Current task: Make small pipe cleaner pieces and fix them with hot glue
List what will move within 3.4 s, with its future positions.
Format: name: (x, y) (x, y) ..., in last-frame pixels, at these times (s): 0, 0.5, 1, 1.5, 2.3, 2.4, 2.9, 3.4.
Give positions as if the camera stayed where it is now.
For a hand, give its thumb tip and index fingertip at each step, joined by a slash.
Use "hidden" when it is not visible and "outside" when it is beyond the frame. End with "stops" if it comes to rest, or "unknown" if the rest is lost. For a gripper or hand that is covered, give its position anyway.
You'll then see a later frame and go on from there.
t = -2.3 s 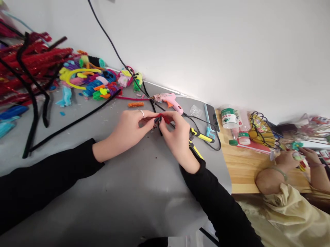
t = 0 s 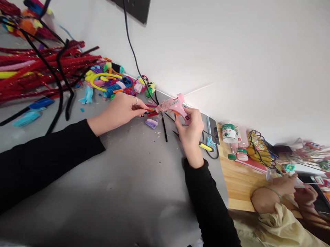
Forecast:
red pipe cleaner piece: (152, 113) (151, 114) (151, 114) (150, 114) (161, 116) (161, 120) (159, 129) (158, 125)
left hand: (147, 110)/(149, 112) (145, 111)/(148, 112) (145, 111)/(147, 112) (144, 110)/(146, 112) (151, 112)/(156, 111) (153, 114)/(157, 114) (153, 121)/(159, 123) (156, 130)/(162, 121)
right hand: (180, 117)/(182, 112) (181, 117)/(183, 112) (183, 115)/(184, 112) (184, 115)/(186, 112) (171, 122)/(170, 112) (165, 130)/(162, 119) (159, 134)/(158, 129) (157, 130)/(157, 127)

